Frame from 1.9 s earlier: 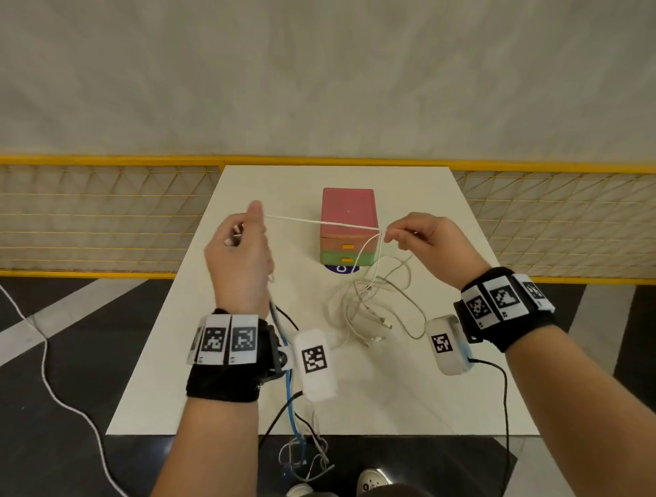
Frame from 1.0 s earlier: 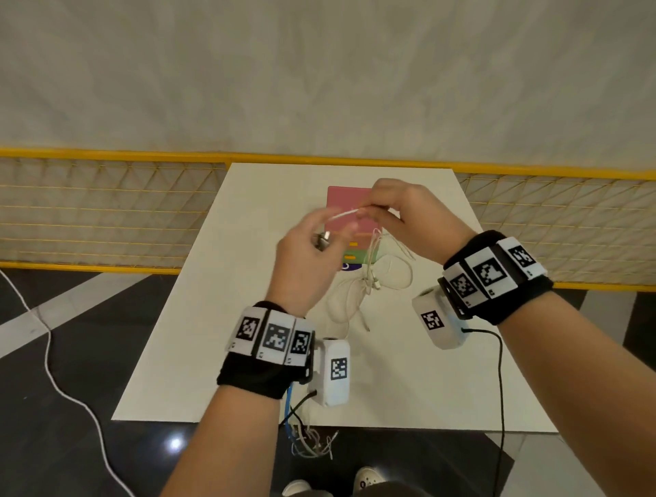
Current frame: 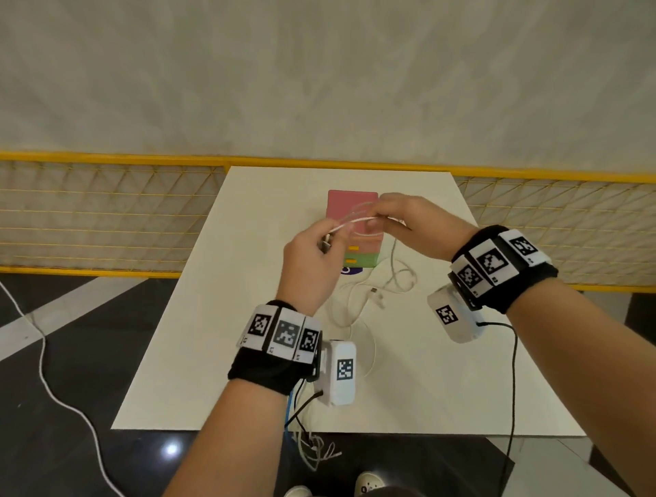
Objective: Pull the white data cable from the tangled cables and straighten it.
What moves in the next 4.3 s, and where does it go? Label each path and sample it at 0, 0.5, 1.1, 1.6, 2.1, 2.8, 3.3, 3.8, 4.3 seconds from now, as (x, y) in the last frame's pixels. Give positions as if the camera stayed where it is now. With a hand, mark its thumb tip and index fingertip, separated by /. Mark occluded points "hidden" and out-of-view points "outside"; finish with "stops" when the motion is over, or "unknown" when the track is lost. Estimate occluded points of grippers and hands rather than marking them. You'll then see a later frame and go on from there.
bundle of white, blue and black cables: (295, 400) (288, 382) (294, 326) (290, 336) (286, 333) (272, 349) (268, 344) (275, 351) (314, 305)
white data cable: (359, 219) (346, 163) (344, 443) (337, 412) (344, 442) (330, 452) hidden hidden hidden
white data cable: hidden hidden hidden (380, 288) (380, 288) (380, 288) (380, 288) (310, 282) (333, 282)
left hand: (348, 225)/(350, 243) (287, 198)/(299, 224) (337, 242)/(352, 213) (324, 226)/(348, 220) (311, 219)/(333, 220) (293, 248)/(310, 245) (279, 238)/(280, 267) (288, 245)/(287, 256) (307, 215)/(316, 220)
right hand: (371, 220)/(363, 224) (391, 198)/(380, 205) (383, 311)/(392, 323) (317, 354)/(325, 347) (366, 376)/(340, 371) (351, 395)/(338, 397) (325, 348)/(321, 336) (320, 296)/(316, 302) (344, 307)/(335, 317)

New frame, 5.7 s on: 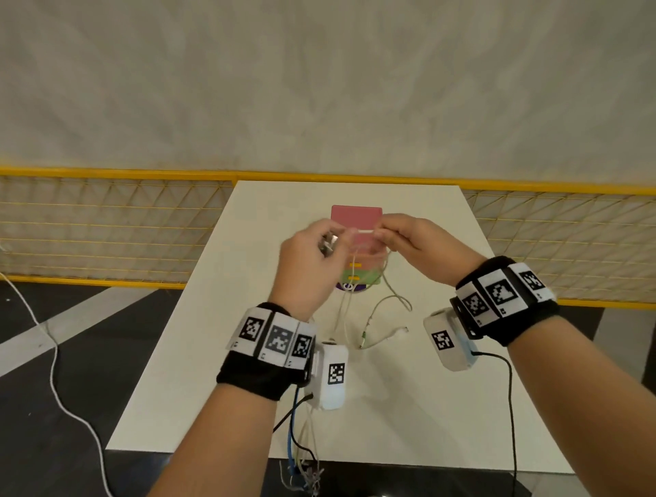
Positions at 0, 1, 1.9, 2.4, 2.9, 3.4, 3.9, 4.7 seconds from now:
bundle of white, blue and black cables: (296, 412) (268, 394) (307, 344) (282, 331) (295, 339) (290, 414) (295, 316) (296, 337)
white data cable: (364, 233) (337, 165) (344, 425) hidden hidden hidden hidden hidden
white data cable: hidden (356, 312) (356, 312) (356, 312) (354, 293) (337, 293) (341, 294) (388, 287)
left hand: (353, 228)/(350, 235) (259, 188)/(264, 202) (351, 232)/(355, 243) (297, 218)/(306, 219) (318, 231)/(319, 234) (358, 251)/(359, 247) (295, 207)/(295, 224) (314, 221)/(310, 240)
right hand: (377, 232)/(377, 249) (393, 210)/(394, 228) (306, 325)/(300, 332) (361, 344)/(347, 340) (357, 333)/(348, 327) (363, 276)/(369, 254) (368, 309)/(370, 336) (438, 300)/(413, 304)

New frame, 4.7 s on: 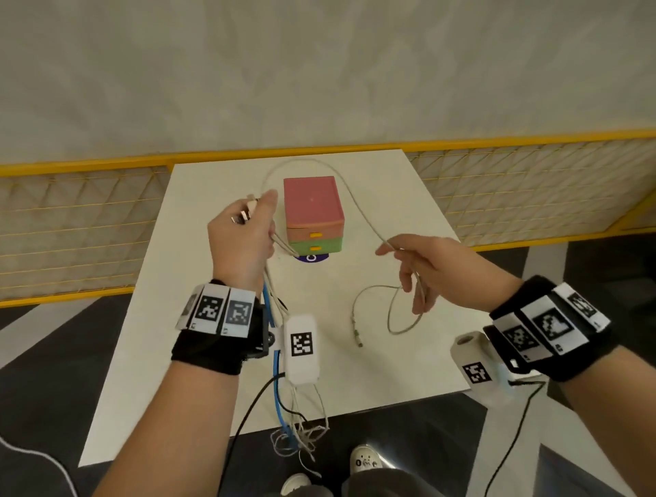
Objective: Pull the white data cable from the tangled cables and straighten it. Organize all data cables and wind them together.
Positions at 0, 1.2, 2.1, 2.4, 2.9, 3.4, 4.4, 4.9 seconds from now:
bundle of white, blue and black cables: (272, 307) (344, 326) (369, 307) (370, 297) (367, 302) (363, 304) (363, 313) (399, 328)
left hand: (272, 188)/(270, 209) (366, 196)/(369, 216) (387, 228)/(377, 209) (381, 232)/(377, 219) (400, 200)/(403, 221) (401, 223)/(369, 224) (325, 189)/(320, 196) (359, 222)/(351, 252)
right hand: (401, 249)/(379, 257) (316, 277)/(325, 280) (347, 244)/(347, 251) (342, 243)/(351, 242) (345, 236)/(332, 234) (337, 246)/(341, 248) (331, 252)/(335, 275) (339, 259)/(344, 279)

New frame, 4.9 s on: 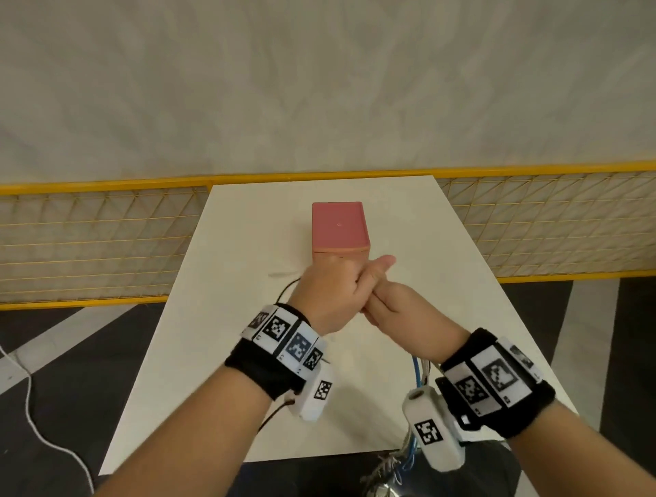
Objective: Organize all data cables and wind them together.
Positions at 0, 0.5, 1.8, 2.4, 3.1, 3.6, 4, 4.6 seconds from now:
bundle of white, blue and black cables: (420, 369) (379, 292) (415, 254) (343, 147) (372, 255) (371, 294) (374, 269) (377, 265)
left hand: (383, 255)/(373, 283) (300, 216)/(309, 219) (380, 218)/(350, 237) (291, 56)/(277, 119) (372, 183)/(359, 211) (393, 228)/(361, 197) (356, 259)/(354, 263) (330, 262)/(330, 265)
right hand: (361, 291)/(364, 313) (387, 289)/(400, 318) (375, 226)/(385, 235) (377, 280)/(376, 289) (411, 227)/(393, 202) (378, 262)/(364, 245) (400, 266)/(385, 216) (412, 270)/(402, 243)

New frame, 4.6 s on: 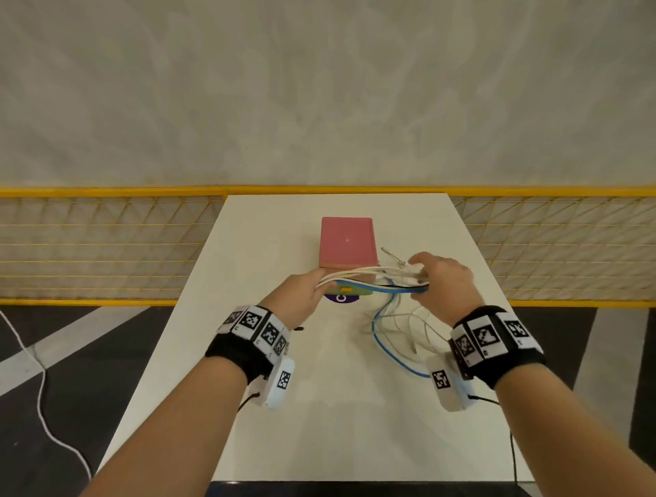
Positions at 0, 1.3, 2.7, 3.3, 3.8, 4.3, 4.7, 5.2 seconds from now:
bundle of white, blue and black cables: (381, 285) (405, 284) (394, 361) (383, 348) (375, 301) (385, 319) (377, 249) (352, 277)
left hand: (333, 280)/(334, 282) (357, 258)/(373, 273) (386, 276)/(405, 278) (399, 274)/(389, 279) (319, 218)/(332, 234) (383, 308)/(389, 294) (338, 234)/(341, 259) (359, 249)/(379, 263)
right hand: (418, 292)/(409, 264) (346, 294)/(345, 302) unknown

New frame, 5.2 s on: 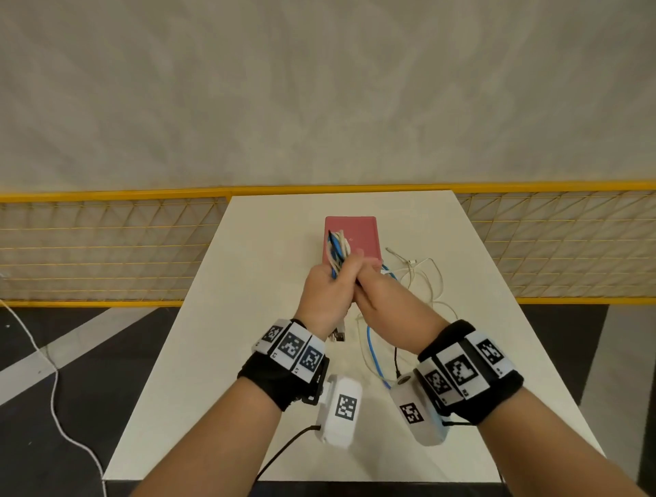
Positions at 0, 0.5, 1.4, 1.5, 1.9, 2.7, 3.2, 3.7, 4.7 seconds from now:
bundle of white, blue and black cables: (354, 277) (334, 289) (363, 264) (356, 259) (355, 257) (343, 255) (339, 264) (330, 257) (353, 258)
left hand: (361, 249)/(381, 263) (307, 208)/(321, 228) (363, 271)/(361, 288) (350, 260)/(351, 281) (370, 258)/(353, 283) (346, 231)/(336, 274) (366, 235)/(362, 252) (329, 204)/(339, 227) (374, 271)/(353, 277)
right hand: (349, 284)/(347, 292) (354, 314)/(381, 324) (373, 279)/(379, 273) (379, 274)/(378, 277) (375, 265)/(375, 285) (367, 252)/(363, 274) (345, 256)/(335, 261) (340, 300)/(353, 253) (367, 263)/(357, 234)

